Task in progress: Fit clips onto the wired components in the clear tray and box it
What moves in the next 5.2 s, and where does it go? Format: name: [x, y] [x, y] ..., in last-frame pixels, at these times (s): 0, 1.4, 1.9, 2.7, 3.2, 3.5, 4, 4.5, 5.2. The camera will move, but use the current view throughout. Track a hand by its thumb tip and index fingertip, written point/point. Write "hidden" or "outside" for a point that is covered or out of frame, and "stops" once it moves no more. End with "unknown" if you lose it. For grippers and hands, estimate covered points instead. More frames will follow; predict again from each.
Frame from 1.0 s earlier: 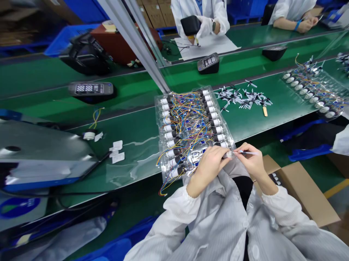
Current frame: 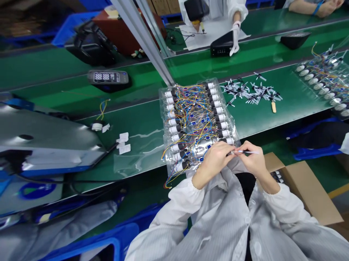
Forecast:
black clip with white tubes: hidden hidden [241, 102] [252, 128] [249, 140] [246, 140] [246, 141] stops
left hand: [236, 155]/[237, 149] [236, 148]/[236, 141] [230, 147]/[234, 139] stops
right hand: [235, 151]/[237, 153] [245, 112]/[246, 114] [237, 108]/[241, 108] [239, 136]/[242, 130] [235, 140]/[239, 140] [234, 140]/[238, 140] [233, 140]/[238, 142] stops

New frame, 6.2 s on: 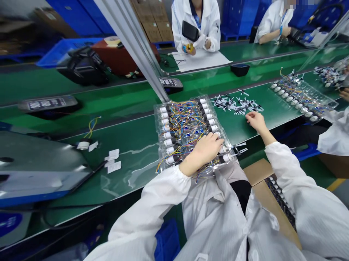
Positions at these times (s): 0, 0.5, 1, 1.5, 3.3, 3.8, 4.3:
black clip with white tubes: [248, 118] [243, 103] [226, 136] [229, 135] stops
left hand: [222, 147]/[223, 145] [220, 146]/[222, 139] [222, 145]/[222, 139] [222, 145]/[222, 139] [220, 137]/[220, 134] [218, 138]/[219, 133] [218, 137]/[219, 131]
right hand: [245, 116]/[246, 117] [235, 114]/[238, 113] [223, 139]/[227, 139] [222, 139]/[227, 140] [241, 112]/[240, 112] stops

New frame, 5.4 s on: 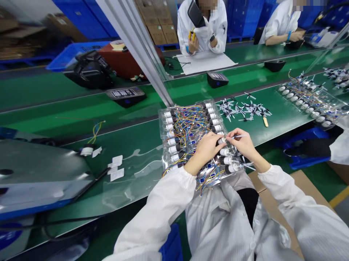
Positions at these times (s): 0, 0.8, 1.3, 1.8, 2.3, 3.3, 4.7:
black clip with white tubes: hidden hidden hidden hidden hidden [245, 132] [232, 129]
left hand: [226, 144]/[225, 138] [226, 144]/[225, 139] [226, 145]/[225, 139] [226, 144]/[226, 138] [217, 132]/[221, 134] [222, 136]/[222, 131] [223, 136]/[222, 130]
right hand: [226, 138]/[231, 138] [224, 139]/[229, 140] [227, 140]/[230, 139] [225, 140]/[230, 140] [243, 126]/[242, 127] [249, 134]/[247, 133] [223, 131]/[228, 130]

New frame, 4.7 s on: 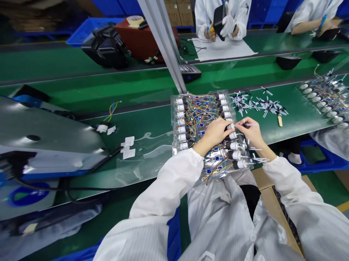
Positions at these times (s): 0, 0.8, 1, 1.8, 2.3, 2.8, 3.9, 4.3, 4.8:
black clip with white tubes: hidden hidden hidden hidden [248, 110] [269, 105] [248, 102] [239, 103] [244, 115]
left hand: [234, 130]/[234, 125] [235, 130]/[235, 125] [236, 130]/[235, 125] [236, 131]/[235, 126] [231, 122]/[234, 120] [231, 123]/[232, 117] stops
right hand: [236, 125]/[241, 125] [235, 127]/[240, 127] [236, 126]/[240, 126] [236, 130]/[239, 126] [247, 112]/[248, 113] [261, 110]/[265, 107] [248, 97]/[250, 101] [237, 106]/[239, 102] [234, 116]/[239, 116]

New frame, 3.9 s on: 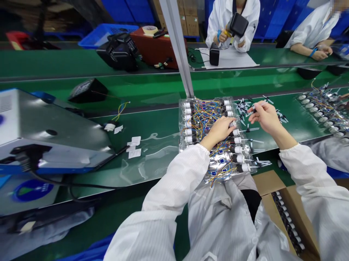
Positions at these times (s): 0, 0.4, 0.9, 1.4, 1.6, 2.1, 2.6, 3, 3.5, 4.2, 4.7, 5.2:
black clip with white tubes: [252, 109] [244, 110] [248, 121] [246, 121] [246, 122] [246, 123] [243, 121] [248, 122] stops
black clip with white tubes: hidden hidden hidden hidden hidden hidden hidden hidden hidden [261, 115] [242, 89] [245, 104]
left hand: [236, 127]/[237, 121] [236, 127]/[237, 122] [236, 127]/[237, 122] [236, 127]/[237, 122] [236, 127]/[237, 123] [237, 127]/[237, 123] [237, 129]/[237, 123] [230, 119]/[235, 118] [232, 121]/[234, 116] stops
right hand: [253, 104]/[254, 109] [242, 112]/[244, 109] [239, 122]/[243, 121] [237, 123]/[241, 123] [236, 123]/[241, 124] [236, 124]/[240, 124] [237, 125]/[239, 122] [246, 123]/[248, 124] [257, 125]/[256, 122] [261, 119]/[259, 119] [238, 98]/[241, 98] [235, 107]/[239, 108]

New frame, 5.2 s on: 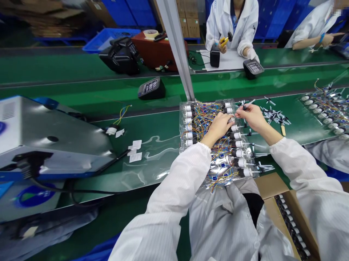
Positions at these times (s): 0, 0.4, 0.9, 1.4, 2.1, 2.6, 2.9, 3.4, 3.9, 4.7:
black clip with white tubes: [246, 107] [243, 117] [245, 117] [243, 118] [243, 118] [243, 119] [242, 117] [247, 119] [247, 119] hidden
black clip with white tubes: hidden hidden hidden hidden hidden hidden hidden hidden [273, 84] [241, 111]
left hand: [234, 123]/[235, 118] [234, 123]/[234, 118] [235, 122]/[234, 119] [235, 123]/[234, 119] [235, 124]/[234, 120] [234, 123]/[234, 119] [235, 124]/[236, 120] [233, 117]/[235, 115] [231, 117]/[231, 111] [233, 116]/[232, 114]
right hand: [236, 110]/[240, 111] [235, 118]/[238, 117] [235, 118]/[239, 118] [234, 119]/[238, 120] [235, 120]/[238, 119] [234, 120]/[237, 120] [235, 122]/[237, 119] [245, 123]/[248, 123] [262, 97]/[266, 95] [234, 111]/[237, 110]

